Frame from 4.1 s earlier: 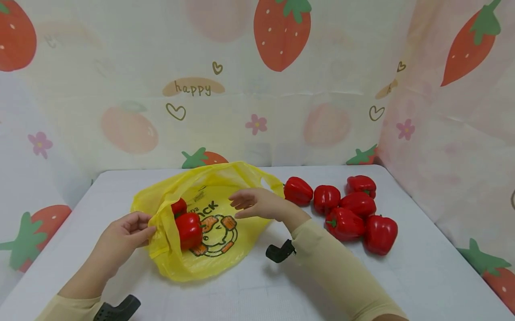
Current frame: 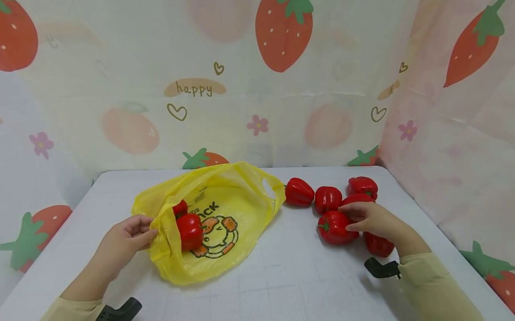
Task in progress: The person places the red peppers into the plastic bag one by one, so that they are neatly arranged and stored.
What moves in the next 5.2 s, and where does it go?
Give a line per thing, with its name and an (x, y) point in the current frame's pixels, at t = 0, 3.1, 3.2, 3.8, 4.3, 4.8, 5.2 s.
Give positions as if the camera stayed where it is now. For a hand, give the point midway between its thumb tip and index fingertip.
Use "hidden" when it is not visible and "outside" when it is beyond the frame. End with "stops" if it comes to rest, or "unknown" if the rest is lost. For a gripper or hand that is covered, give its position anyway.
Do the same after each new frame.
red bell pepper: (337, 228) (315, 227) (315, 227) (312, 224) (311, 224) (309, 215) (304, 210)
right hand: (333, 213) (313, 219) (312, 219) (309, 216) (309, 216) (308, 209) (304, 204)

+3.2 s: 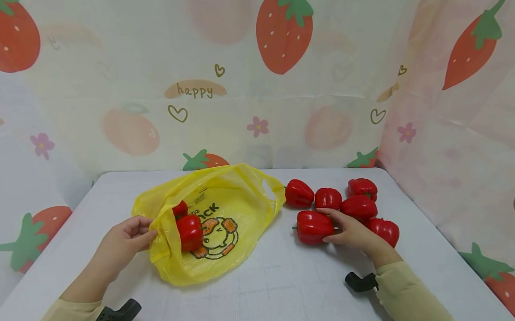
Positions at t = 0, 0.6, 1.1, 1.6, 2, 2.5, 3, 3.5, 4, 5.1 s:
red bell pepper: (315, 228) (312, 225) (311, 225) (309, 217) (304, 211) (292, 203) (277, 198) (254, 198) (233, 202) (215, 203)
right hand: (312, 220) (309, 218) (309, 217) (308, 210) (304, 205) (291, 198) (277, 194) (256, 192) (237, 196) (219, 197)

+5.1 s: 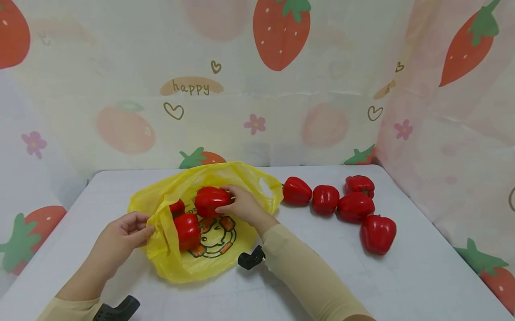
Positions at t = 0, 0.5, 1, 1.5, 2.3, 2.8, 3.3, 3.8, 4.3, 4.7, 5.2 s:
red bell pepper: (212, 202) (211, 201) (206, 198) (201, 195) (195, 195) stops
right hand: (217, 196) (216, 194) (213, 191) (209, 193) (205, 191) (205, 191) (205, 192) (205, 191) (210, 188) (215, 189) (232, 189)

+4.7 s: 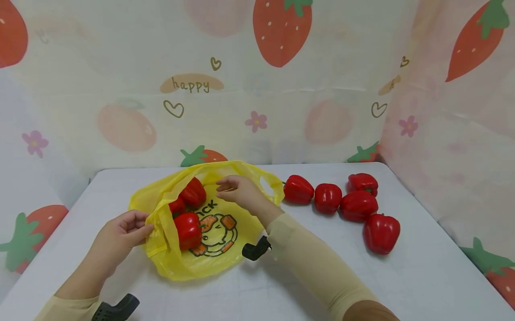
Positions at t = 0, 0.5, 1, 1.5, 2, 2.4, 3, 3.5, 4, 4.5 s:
right hand: (216, 187) (232, 188) (261, 186) (295, 187) (333, 193) (357, 199) (379, 203) (377, 209) (375, 215) (372, 217)

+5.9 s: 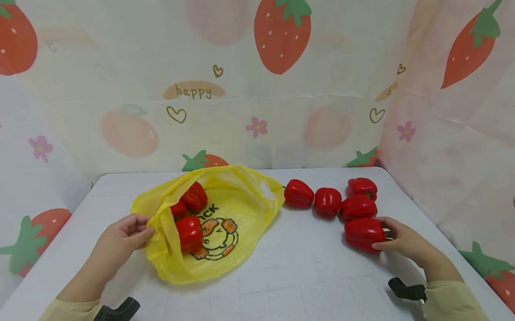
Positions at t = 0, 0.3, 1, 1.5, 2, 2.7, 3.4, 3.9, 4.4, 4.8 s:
red bell pepper: (365, 235) (363, 234) (347, 219) (318, 208) (292, 201) (257, 201) (229, 200) (220, 204) (213, 206) (207, 213)
right hand: (359, 227) (359, 227) (344, 214) (316, 203) (293, 197) (260, 198) (234, 196) (225, 199) (218, 202) (212, 207)

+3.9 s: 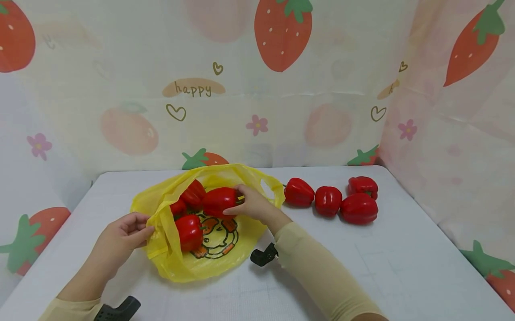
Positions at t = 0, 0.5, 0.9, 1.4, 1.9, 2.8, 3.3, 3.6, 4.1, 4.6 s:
red bell pepper: (220, 202) (213, 205) (207, 212) (202, 215) stops
right hand: (225, 198) (218, 200) (212, 206) (208, 207) (210, 205) (223, 199) (234, 197) (242, 197) (257, 196) (275, 192)

